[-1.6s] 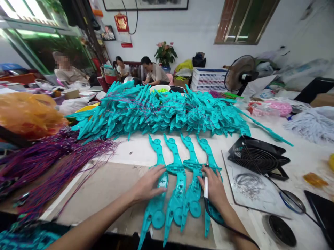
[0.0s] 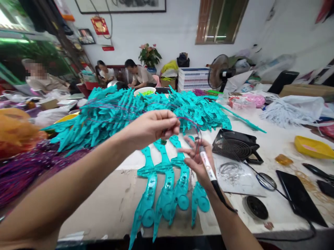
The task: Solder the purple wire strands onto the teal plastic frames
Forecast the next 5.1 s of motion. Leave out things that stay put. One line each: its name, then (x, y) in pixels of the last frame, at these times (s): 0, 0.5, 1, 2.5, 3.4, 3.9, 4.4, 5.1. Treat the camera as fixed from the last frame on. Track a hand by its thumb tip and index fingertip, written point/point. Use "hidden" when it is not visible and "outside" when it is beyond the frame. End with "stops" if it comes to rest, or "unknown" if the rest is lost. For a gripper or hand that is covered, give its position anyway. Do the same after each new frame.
white soldering iron: (207, 165) (181, 179) (155, 194) (166, 215) (162, 229) (162, 213) (169, 215) (248, 218)
purple wire strand: (189, 122) (140, 167) (125, 175) (141, 167) (140, 168) (141, 168) (143, 167) (143, 170)
left hand: (178, 119)/(174, 124) (118, 173)/(127, 171) (110, 163)/(117, 162) (140, 189)/(139, 191) (140, 190)/(139, 192) (140, 190)/(139, 193) (139, 190)/(137, 193) (138, 195)/(137, 196)
right hand: (187, 155)/(197, 143) (160, 170)/(165, 161) (142, 183)/(139, 181) (155, 204)/(149, 198) (152, 213)/(145, 205) (151, 202)/(148, 189) (156, 201)/(152, 193) (229, 190)/(228, 187)

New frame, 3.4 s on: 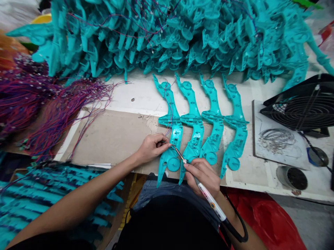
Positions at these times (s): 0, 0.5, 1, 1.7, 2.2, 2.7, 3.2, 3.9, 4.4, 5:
white soldering iron: (207, 194) (213, 184) (224, 190) (308, 203) (314, 201) (294, 203) (214, 191) (214, 192) (211, 192) (209, 189)
right hand: (188, 171)/(183, 165) (192, 165)/(190, 151) (199, 165)/(195, 156) (293, 171)/(284, 165) (296, 171)/(288, 166) (268, 170)/(266, 161) (194, 169)/(188, 161) (195, 169)/(189, 161) (193, 170)/(185, 162) (192, 170)/(185, 162)

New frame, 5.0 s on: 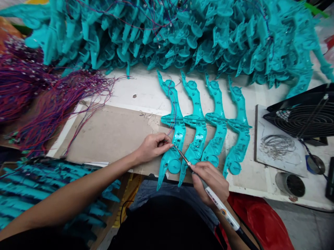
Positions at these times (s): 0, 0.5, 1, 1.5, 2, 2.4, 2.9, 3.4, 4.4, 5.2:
white soldering iron: (213, 197) (211, 197) (215, 196) (220, 185) (190, 158) (203, 160) (221, 187) (220, 190) (246, 180) (229, 157)
teal plastic frame: (176, 120) (176, 120) (176, 120) (176, 120) (176, 120) (176, 120) (176, 120) (176, 120) (176, 122) (166, 124)
purple wire strand: (174, 119) (174, 120) (174, 120) (175, 119) (174, 116) (177, 117) (178, 119) (178, 119) (179, 117) (164, 122)
left hand: (172, 145)/(169, 146) (172, 145)/(170, 146) (172, 145)/(169, 146) (172, 146)/(169, 146) (171, 146)/(170, 147) (177, 139)/(176, 141) (176, 140)/(176, 142) (177, 140)/(176, 142) (177, 142)/(176, 143) (159, 143)/(158, 144)
right hand: (195, 175)/(189, 167) (192, 173)/(188, 165) (197, 174)/(193, 166) (201, 165)/(200, 152) (176, 142)/(174, 132) (190, 142)/(189, 130) (198, 162)/(194, 157) (199, 165)/(195, 159) (221, 156)/(221, 145) (217, 141)/(219, 129)

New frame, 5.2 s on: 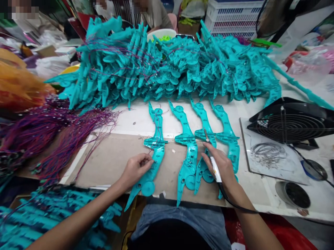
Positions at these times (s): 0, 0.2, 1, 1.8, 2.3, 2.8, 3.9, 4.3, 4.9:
white soldering iron: (214, 167) (216, 168) (219, 162) outside (305, 154) (200, 132) (233, 198) (231, 207) (231, 210)
purple wire strand: hidden hidden (178, 53) (296, 62) (203, 147) (174, 139) (176, 134) stops
left hand: (153, 161)/(152, 162) (151, 166)/(151, 160) (185, 53)/(184, 51) outside/(329, 24) (165, 164)/(159, 165) (181, 161)/(176, 165) (186, 163)/(183, 166) stops
right hand: (203, 154)/(202, 143) (205, 154)/(204, 143) (211, 157)/(211, 147) (310, 141)/outside (254, 139)/(251, 124) (187, 125)/(181, 121) (207, 178)/(204, 171) (207, 185)/(202, 182) (207, 187)/(203, 183)

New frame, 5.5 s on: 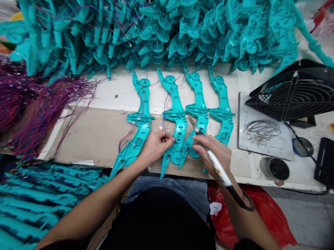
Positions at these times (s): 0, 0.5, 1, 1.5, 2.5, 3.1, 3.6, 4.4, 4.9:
white soldering iron: (217, 165) (192, 143) (221, 168) (218, 174) (221, 174) (226, 163) (209, 146) (198, 147) (198, 148)
teal plastic frame: (142, 118) (142, 118) (142, 118) (142, 118) (142, 118) (142, 118) (142, 118) (143, 115) (140, 110)
teal plastic frame: (177, 115) (177, 115) (177, 115) (177, 115) (177, 115) (173, 116) (174, 115) (156, 106) (147, 110)
purple wire strand: (165, 106) (162, 104) (168, 103) (170, 103) (171, 103) (163, 95) stops
left hand: (175, 139)/(173, 141) (174, 135)/(173, 133) (178, 132)/(177, 134) (179, 132)/(178, 134) (178, 133)/(178, 134) (168, 138)/(166, 130) (173, 149)/(166, 130) (148, 150)/(144, 129) (140, 142)/(132, 125)
right hand: (192, 146)/(190, 137) (178, 131)/(171, 125) (199, 147)/(194, 141) (197, 152)/(192, 150) (200, 152)/(195, 148) (207, 143)/(205, 133) (195, 134)/(197, 122) (189, 136)/(189, 123) (191, 135)/(190, 124)

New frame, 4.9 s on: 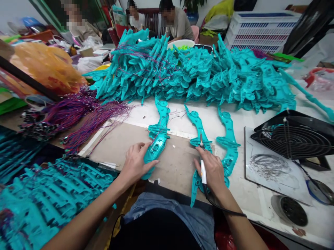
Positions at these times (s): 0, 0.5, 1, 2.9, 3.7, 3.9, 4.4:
white soldering iron: (203, 170) (205, 173) (205, 172) (230, 163) (305, 185) (275, 164) (320, 196)
purple wire strand: (173, 115) (182, 114) (167, 110) hidden hidden hidden hidden
purple wire strand: hidden hidden hidden (141, 58) (238, 92) (237, 127) (218, 139)
left hand: (155, 157)/(151, 141) (179, 115)/(177, 116) (164, 110)/(160, 108) (138, 61)/(139, 63) (233, 66)/(221, 76) (238, 123)/(228, 129) (188, 128)/(198, 145)
right hand: (197, 158)/(197, 148) (199, 159)/(198, 148) (199, 158)/(199, 148) (221, 160)/(227, 149) (271, 149)/(291, 136) (236, 135)/(255, 121) (253, 153)/(268, 140)

